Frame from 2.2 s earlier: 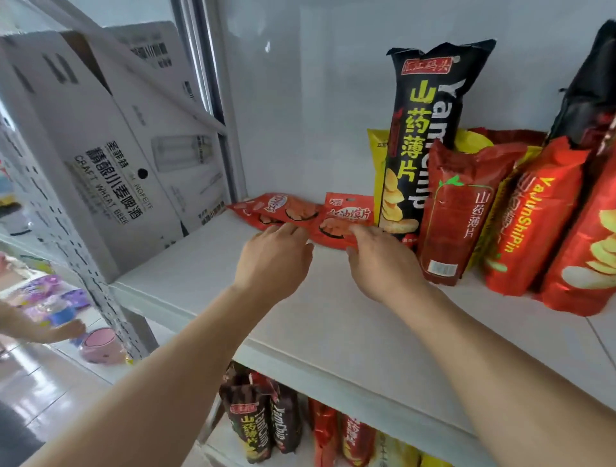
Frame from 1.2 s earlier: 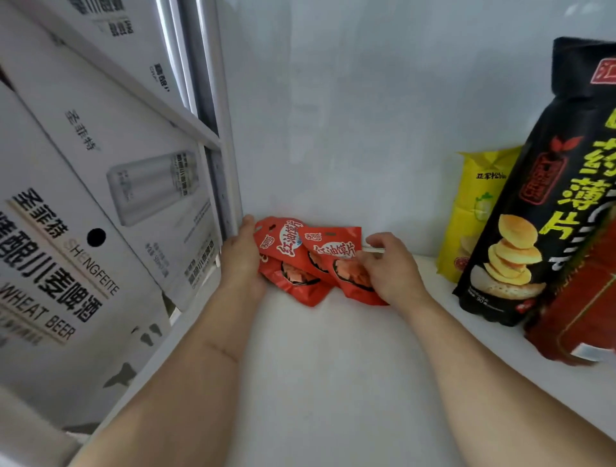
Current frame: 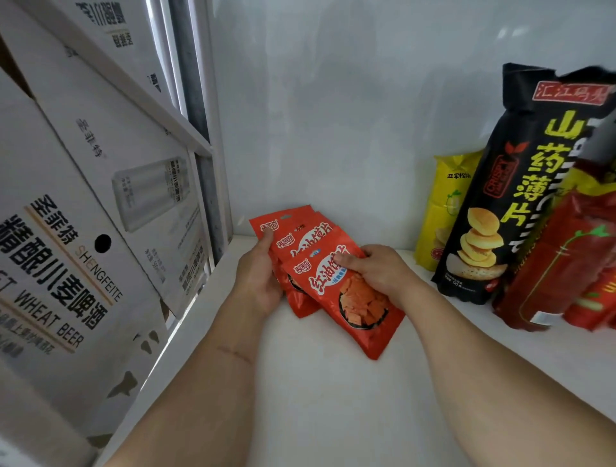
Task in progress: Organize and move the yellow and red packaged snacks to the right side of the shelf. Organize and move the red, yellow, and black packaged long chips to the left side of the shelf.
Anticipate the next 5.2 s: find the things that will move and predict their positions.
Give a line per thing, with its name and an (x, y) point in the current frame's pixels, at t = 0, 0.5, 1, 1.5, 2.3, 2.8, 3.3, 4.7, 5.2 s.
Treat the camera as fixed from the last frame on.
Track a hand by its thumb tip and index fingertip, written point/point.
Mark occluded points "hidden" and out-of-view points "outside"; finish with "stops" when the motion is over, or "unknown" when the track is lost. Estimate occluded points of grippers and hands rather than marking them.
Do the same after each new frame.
flat red snack packet: (284, 248) (325, 291) (539, 451) outside outside outside outside outside outside
pair of flat red snack packets: (344, 289) (423, 332) outside outside outside outside outside outside outside
left hand: (276, 229)/(292, 235) (307, 249)/(317, 252) (499, 364)/(510, 368) outside outside outside outside outside outside
right hand: (331, 258)/(339, 262) (420, 289)/(427, 296) outside outside outside outside outside outside outside

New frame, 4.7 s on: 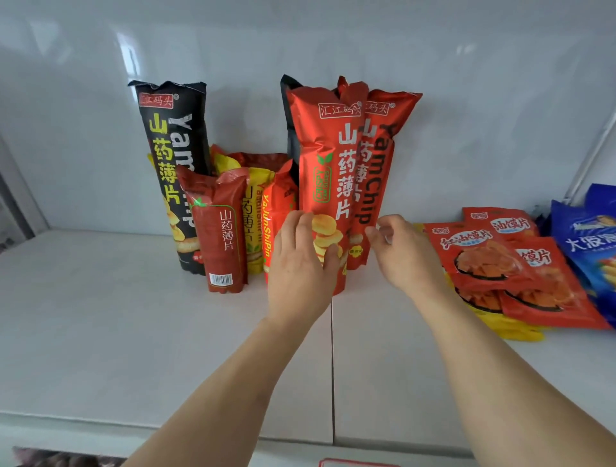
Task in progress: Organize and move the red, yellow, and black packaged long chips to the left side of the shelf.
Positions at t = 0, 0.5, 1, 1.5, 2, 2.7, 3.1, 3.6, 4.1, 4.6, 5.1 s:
tall red YamChip bag: (327, 183) (327, 183) (329, 184) (332, 193) (230, 217) outside outside (2, 172) outside stops
tall red YamChip bag: (377, 173) (377, 173) (374, 175) (383, 181) (306, 204) (90, 201) (72, 181) (68, 165) stops
short bright red chip bag: (277, 212) (277, 212) (277, 212) (277, 212) (277, 212) (277, 212) (277, 212) (277, 212) (277, 212) (277, 212) (264, 232)
left hand: (330, 246)/(309, 216) (337, 240)/(293, 211) (348, 248)/(294, 224) (356, 260)/(308, 236) (254, 316)/(219, 275) (40, 302)/(14, 268) (37, 266)/(2, 240) (38, 231)/(14, 214) (107, 231)/(107, 217) (200, 255)/(191, 232) (223, 263)/(214, 247)
right hand: (368, 224)/(378, 219) (362, 198)/(387, 194) (350, 205)/(360, 203) (363, 214)/(368, 210) (294, 246)/(306, 238) (87, 241)/(124, 228) (66, 215)/(106, 207) (79, 204)/(97, 198) (125, 251)/(140, 246) (251, 229)/(267, 234) (257, 225)/(271, 240)

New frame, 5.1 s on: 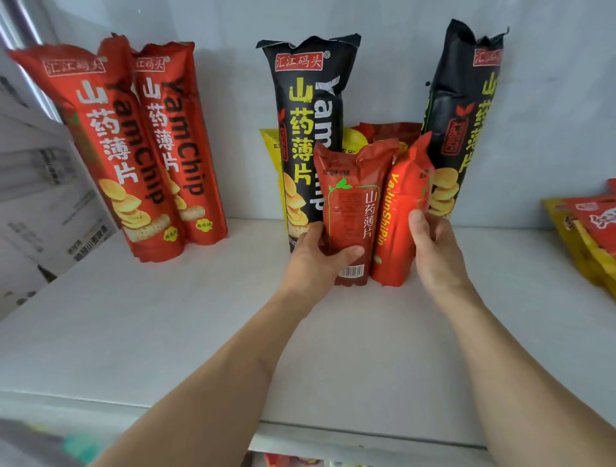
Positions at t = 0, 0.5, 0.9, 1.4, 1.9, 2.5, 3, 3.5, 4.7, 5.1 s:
short dark red chip bag: (351, 214) (330, 219) (325, 226) (326, 241) (116, 259) outside (4, 272) stops
short bright red chip bag: (402, 214) (396, 225) (391, 228) (381, 234) (211, 248) (82, 240) (77, 241) stops
short yellow chip bag: (354, 143) (354, 143) (354, 143) (354, 143) (354, 143) (354, 143) (354, 143) (354, 143) (373, 189) (343, 217)
left hand: (367, 250)/(342, 233) (347, 260)/(323, 231) (340, 266)/(320, 223) (327, 279)/(320, 232) (147, 293)/(117, 257) (40, 297)/outside (84, 293)/(82, 281) (305, 230)/(296, 215) (262, 145)/(264, 152) (278, 145)/(279, 158)
right hand: (407, 206)/(402, 222) (377, 222)/(388, 220) (377, 227)/(384, 221) (366, 230)/(372, 227) (189, 250)/(217, 239) (42, 249)/(108, 225) (145, 277)/(179, 255) (342, 224)/(356, 219) (358, 205)/(381, 185) (335, 239)/(358, 211)

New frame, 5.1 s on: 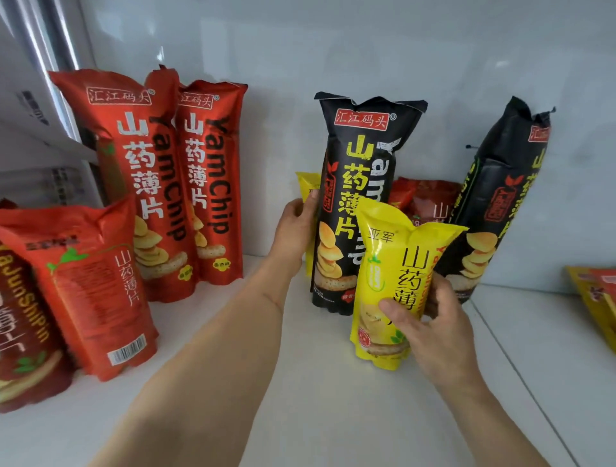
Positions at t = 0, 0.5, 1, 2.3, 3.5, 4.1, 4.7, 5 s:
short yellow chip bag: (308, 221) (290, 232) (237, 287) (74, 324) (108, 336) stops
short yellow chip bag: (397, 284) (379, 277) (343, 287) (186, 292) stops
tall black YamChip bag: (356, 202) (356, 202) (356, 202) (356, 202) (356, 202) (341, 207) (325, 215) (292, 206)
tall black YamChip bag: (496, 200) (496, 200) (496, 200) (496, 200) (496, 200) (497, 205) (485, 224) (436, 220)
left hand: (314, 190)/(308, 201) (283, 196)/(286, 202) (214, 248)/(222, 248) (35, 321)/outside (358, 282)/(343, 260) (363, 263)/(305, 226) (343, 286)/(306, 255) (311, 266)/(270, 244)
right hand: (383, 305)/(406, 274) (363, 294)/(384, 263) (330, 309)/(354, 277) (210, 327)/(248, 273) (393, 282)/(389, 265) (461, 226)/(508, 205) (451, 244)/(487, 223) (401, 242)/(437, 217)

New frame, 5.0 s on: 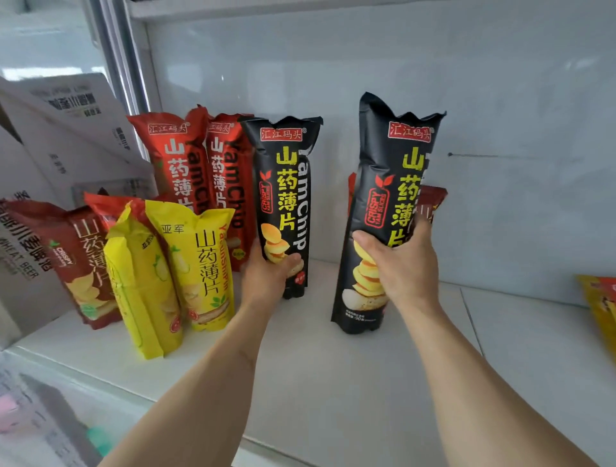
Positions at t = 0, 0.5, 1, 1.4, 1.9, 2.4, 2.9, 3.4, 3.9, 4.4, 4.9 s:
tall black YamChip bag: (284, 205) (275, 192) (262, 190) stops
tall black YamChip bag: (385, 214) (334, 200) (309, 193) stops
short bright red chip bag: (352, 193) (352, 193) (352, 193) (352, 193) (369, 225) (371, 247) (235, 289) (133, 295) (132, 282) (122, 277) (131, 279)
short dark red chip bag: (428, 207) (428, 207) (428, 207) (428, 207) (412, 233) (416, 245) (331, 277) (217, 285) (204, 270) (199, 265) (195, 266)
left hand: (299, 255)/(270, 236) (289, 243)/(264, 235) (277, 249)/(270, 242) (347, 252)/(342, 238) (376, 241)/(339, 232) (382, 271)/(350, 257) (265, 319)/(228, 293) (181, 332)/(117, 303) (168, 309)/(115, 285) (160, 305)/(96, 286) (254, 294)/(233, 265)
right hand: (356, 231)/(394, 212) (311, 220)/(341, 200) (281, 217)/(330, 195) (374, 220)/(403, 208) (393, 238)/(420, 224) (406, 251)/(423, 237) (317, 285)/(340, 262) (197, 313)/(230, 278) (199, 295)/(217, 269) (201, 292)/(231, 268) (281, 249)/(300, 236)

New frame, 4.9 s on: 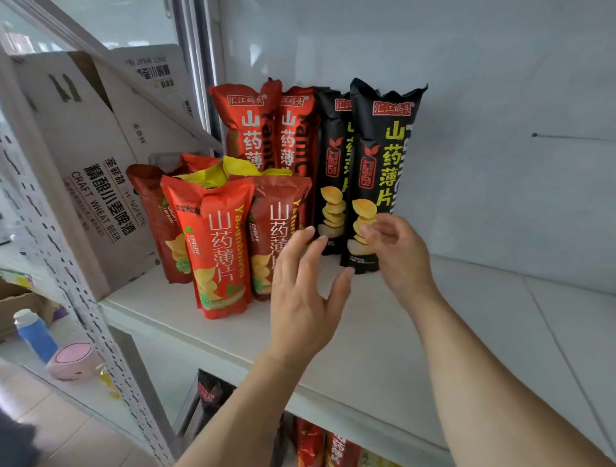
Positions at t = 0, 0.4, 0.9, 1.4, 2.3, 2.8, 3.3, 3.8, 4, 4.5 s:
tall black YamChip bag: (334, 173) (334, 173) (338, 168) (345, 171) (481, 195) (483, 203) (489, 199) (493, 191) (493, 191) (498, 185)
tall black YamChip bag: (380, 175) (378, 177) (403, 179) (425, 185) (583, 235) (557, 232) (547, 219) (546, 214) (540, 213) (541, 206)
left hand: (345, 264)/(322, 236) (340, 193)/(321, 190) (338, 172)/(313, 174) (360, 177)/(327, 175) (478, 211)/(462, 206) (442, 226)/(469, 248) (460, 228)/(480, 239) (533, 200)/(497, 169) (526, 196)/(490, 178) (536, 203)/(488, 186)
right hand: (360, 224)/(373, 213) (372, 208)/(403, 187) (379, 224)/(406, 198) (397, 234)/(424, 205) (517, 300)/(568, 265) (501, 289)/(553, 255) (483, 297)/(533, 272) (485, 291)/(528, 267) (483, 291)/(521, 268) (487, 273)/(529, 253)

